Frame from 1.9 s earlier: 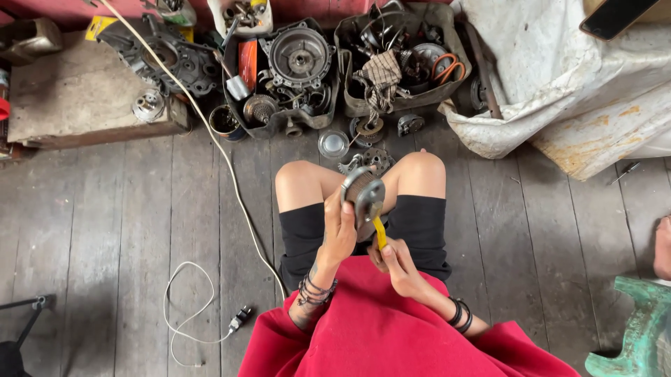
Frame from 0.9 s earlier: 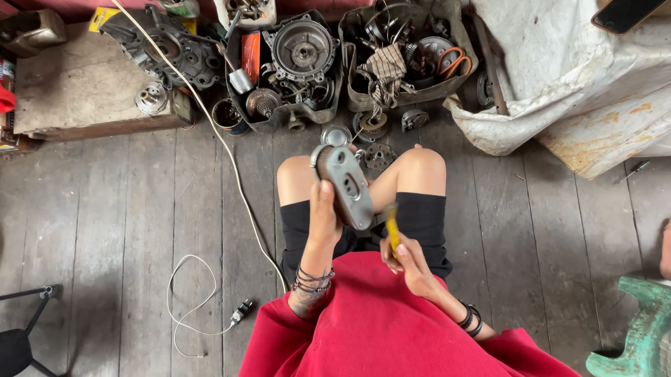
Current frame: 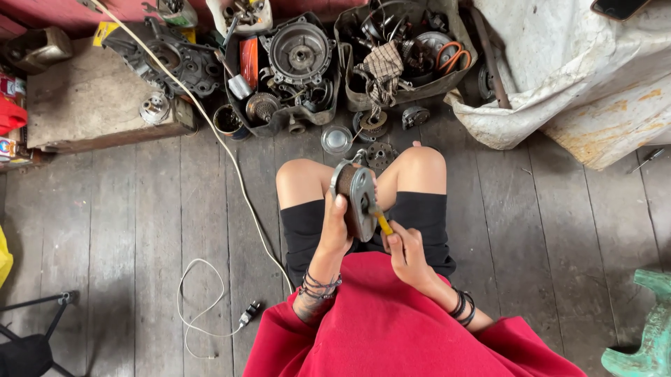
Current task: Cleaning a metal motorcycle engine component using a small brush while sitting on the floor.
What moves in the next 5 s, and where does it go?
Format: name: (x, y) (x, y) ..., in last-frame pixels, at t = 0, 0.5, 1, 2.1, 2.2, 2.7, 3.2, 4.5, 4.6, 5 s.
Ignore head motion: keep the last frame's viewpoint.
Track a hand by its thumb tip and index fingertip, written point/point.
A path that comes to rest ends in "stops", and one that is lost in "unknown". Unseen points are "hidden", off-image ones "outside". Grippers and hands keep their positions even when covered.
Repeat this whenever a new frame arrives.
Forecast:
oval metal air filter: (356, 199) (338, 187) (326, 189) (345, 185) (343, 185) (320, 182) (343, 193) (345, 192) (344, 191) (354, 196)
small yellow-handled wire brush: (386, 227) (378, 224) (374, 240) (386, 211) (385, 215) (379, 227) (386, 219) (404, 207) (404, 207) (406, 200)
left hand: (344, 190)/(368, 171) (316, 176)/(346, 154) (294, 187)/(332, 159) (323, 167)/(355, 139) (319, 166)/(355, 140) (284, 162)/(330, 139) (315, 177)/(355, 150) (319, 170)/(342, 135) (314, 168)/(353, 139) (326, 165)/(362, 138)
right hand: (393, 233)/(388, 251) (385, 232)/(385, 242) (380, 243)/(377, 252) (384, 213)/(390, 212) (379, 218)/(388, 216) (375, 228)/(383, 229) (383, 217)/(390, 223) (388, 212)/(388, 215) (388, 211)/(388, 214) (395, 200)/(388, 203)

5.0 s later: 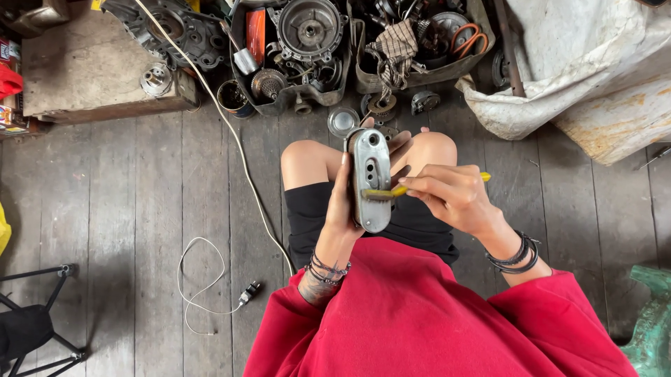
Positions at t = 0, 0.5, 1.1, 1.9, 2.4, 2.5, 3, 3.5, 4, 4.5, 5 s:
oval metal air filter: (369, 180) (367, 181) (382, 191) (375, 189) (382, 198) (379, 192) (384, 195) (383, 195) (374, 195) (376, 194) (369, 189)
small yellow-handled wire brush: (424, 186) (422, 203) (435, 173) (433, 184) (440, 171) (436, 179) (438, 174) (438, 177) (429, 174) (422, 162) (421, 177)
left hand: (343, 147)/(380, 121) (341, 153)/(368, 125) (357, 150)/(396, 139) (361, 144)/(379, 145) (372, 138)/(391, 146) (366, 141)/(388, 147) (367, 164)/(396, 181) (376, 159)/(399, 156) (362, 169)/(394, 163) (357, 168)/(374, 138) (347, 176)/(363, 167)
right hand: (412, 187)/(404, 189) (405, 205)/(404, 207) (419, 174)/(414, 174) (417, 184)/(415, 191) (420, 166)/(425, 175) (412, 177)/(420, 186) (415, 174)/(421, 181) (416, 176)/(420, 182) (410, 170)/(414, 174) (419, 159)/(418, 166) (402, 175)/(407, 181)

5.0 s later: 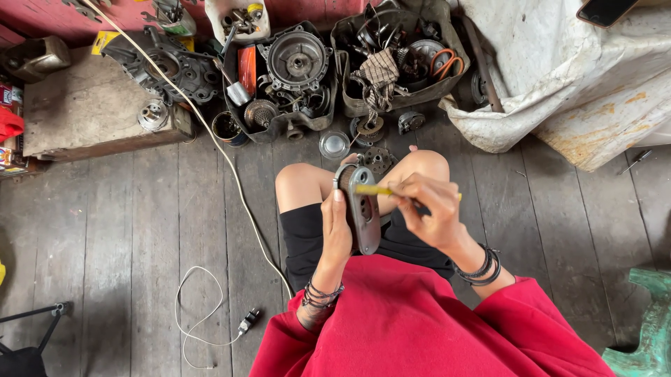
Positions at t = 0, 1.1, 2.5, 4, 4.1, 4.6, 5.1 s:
oval metal air filter: (360, 207) (348, 204) (359, 213) (362, 213) (361, 212) (352, 214) (342, 205)
small yellow-handled wire brush: (405, 193) (391, 186) (414, 181) (419, 184) (414, 186) (398, 207) (378, 223)
left hand: (337, 197)/(352, 186) (324, 187)/(336, 155) (351, 202)/(353, 177) (355, 204)/(358, 174) (351, 202)/(362, 176) (328, 194)/(354, 176) (320, 195)/(330, 171)
right hand: (387, 192)/(392, 198) (386, 187)/(386, 186) (394, 182)/(383, 185) (398, 189)/(389, 193) (394, 192)/(386, 195) (374, 214)/(369, 219) (367, 218)/(364, 218)

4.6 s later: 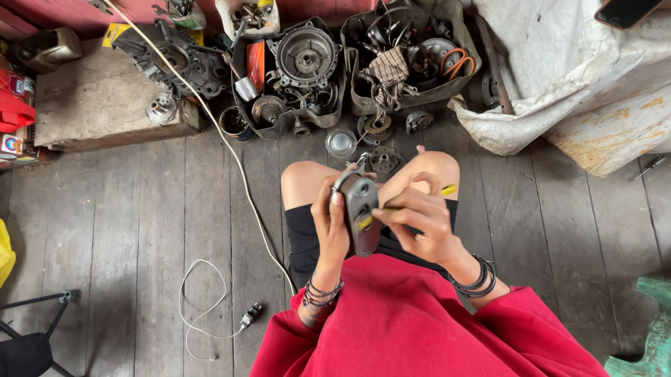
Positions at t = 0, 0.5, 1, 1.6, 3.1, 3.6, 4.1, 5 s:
oval metal air filter: (360, 213) (349, 203) (355, 206) (323, 201) (331, 201) (362, 191) (389, 165) (379, 193)
small yellow-handled wire brush: (406, 207) (385, 222) (388, 223) (379, 238) (379, 217) (402, 205) (425, 185) (410, 214)
left hand: (336, 191)/(363, 175) (327, 193)/(339, 169) (342, 202)/(347, 178) (290, 192)/(304, 174) (323, 202)/(317, 171) (345, 192)/(335, 157) (359, 194)/(342, 156) (348, 185)/(335, 167)
right hand: (382, 213)/(376, 219) (374, 217)/(371, 217) (377, 219)/(381, 214) (370, 237)/(371, 234) (374, 214)/(376, 213) (364, 208)/(380, 188) (390, 181)/(409, 168) (392, 199)/(393, 193)

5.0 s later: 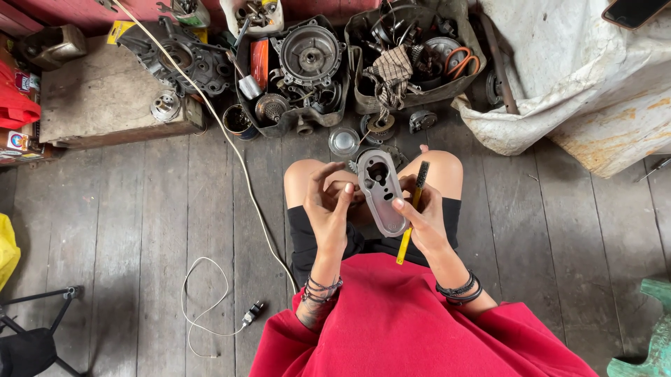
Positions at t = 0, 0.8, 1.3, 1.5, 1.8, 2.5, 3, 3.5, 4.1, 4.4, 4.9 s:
oval metal air filter: (382, 192) (349, 200) (345, 201) (342, 200) (345, 198) (374, 204) (377, 209) (386, 207) (366, 201) (366, 203) (382, 205)
small yellow-handled wire brush: (412, 213) (405, 209) (393, 236) (389, 238) (393, 239) (402, 218) (404, 236) (413, 226) (397, 228) (394, 233) (440, 207)
left hand: (351, 183)/(338, 165) (323, 198)/(343, 182) (319, 208)/(334, 196) (323, 208)/(330, 189) (319, 198)/(339, 201) (367, 205)/(378, 183) (373, 217)/(382, 181) (385, 214)/(393, 198) (355, 205)/(358, 165) (355, 202)/(361, 163) (391, 212)/(386, 168)
right hand: (394, 198)/(396, 192) (411, 201)/(396, 185) (366, 229)/(372, 230) (368, 234)/(373, 235) (369, 232)/(372, 234) (393, 214)/(395, 214) (391, 234)/(394, 233) (404, 216)/(403, 218) (385, 223)/(389, 222) (380, 226)/(385, 226) (406, 195)/(404, 196)

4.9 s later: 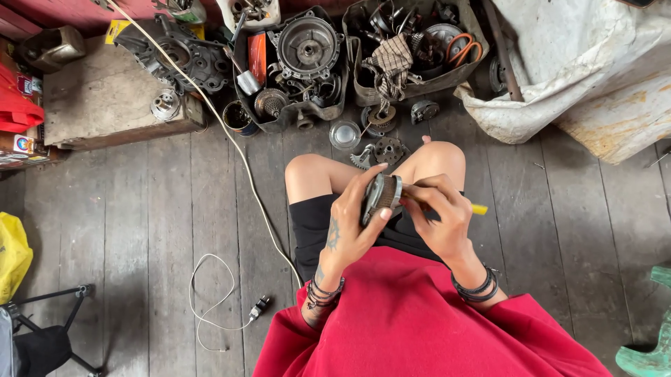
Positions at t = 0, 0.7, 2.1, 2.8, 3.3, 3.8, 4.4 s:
small yellow-handled wire brush: (440, 201) (416, 217) (456, 174) (453, 185) (455, 180) (452, 179) (452, 184)
left hand: (389, 207)/(384, 164) (379, 210)/(389, 174) (393, 212)/(385, 173) (401, 220)/(391, 181) (397, 225)/(390, 182) (399, 228)/(391, 185) (392, 229)/(389, 183)
right hand: (405, 190)/(403, 190) (400, 214)/(396, 215) (406, 211)/(414, 188) (399, 224)/(407, 203) (411, 218)/(420, 193) (411, 215)/(420, 192) (405, 226)/(414, 202)

